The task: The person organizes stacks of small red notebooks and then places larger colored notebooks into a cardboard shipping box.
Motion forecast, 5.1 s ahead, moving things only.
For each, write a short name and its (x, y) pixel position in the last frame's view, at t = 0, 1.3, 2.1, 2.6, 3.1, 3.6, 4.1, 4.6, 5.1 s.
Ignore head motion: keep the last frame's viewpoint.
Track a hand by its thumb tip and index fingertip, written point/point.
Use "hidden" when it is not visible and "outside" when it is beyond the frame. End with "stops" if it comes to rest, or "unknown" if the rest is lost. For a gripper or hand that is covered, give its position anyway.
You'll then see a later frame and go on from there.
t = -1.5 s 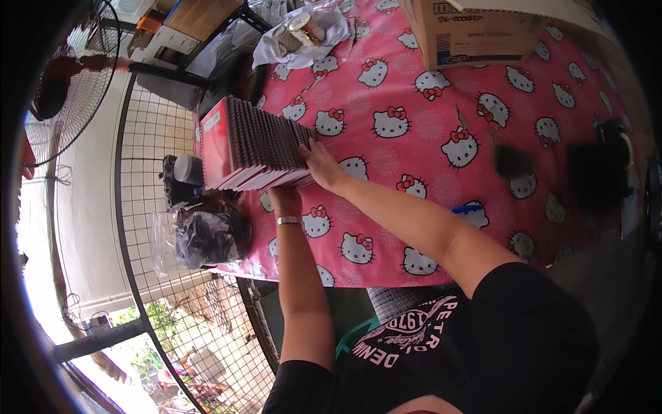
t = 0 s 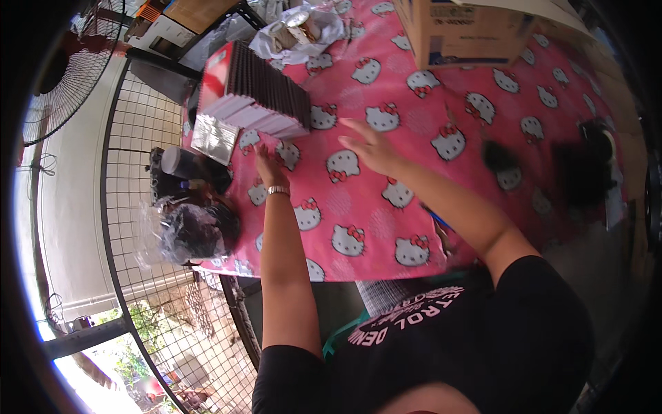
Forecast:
left hand: (257, 146)/(261, 140) (354, 220)/(337, 206) stops
right hand: (343, 139)/(342, 122) (496, 209)/(503, 189) (493, 209)/(501, 188) (502, 226)/(511, 207) (424, 264)/(422, 256) (422, 223)/(423, 219) (418, 227)/(419, 223) (413, 230)/(414, 226) (422, 284)/(415, 278)

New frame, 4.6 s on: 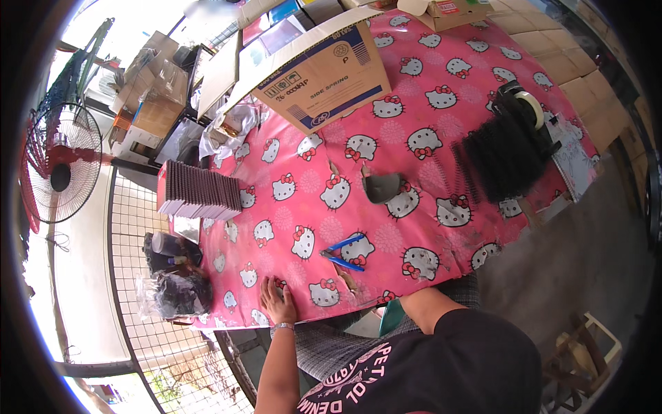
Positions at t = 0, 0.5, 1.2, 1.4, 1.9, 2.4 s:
small black spiral binding coil: hidden hidden (372, 299) (368, 292) (340, 231) hidden
left hand: (287, 288)/(271, 277) (281, 285)/(271, 277) (374, 301)/(371, 289) (369, 293)/(361, 282) (326, 229)/(334, 231) (361, 268)/(361, 242)
right hand: (365, 275)/(368, 271) (365, 323)/(359, 319) (388, 302)/(373, 297) (379, 302)/(363, 292) (360, 253)/(342, 250) (380, 214)/(362, 196)

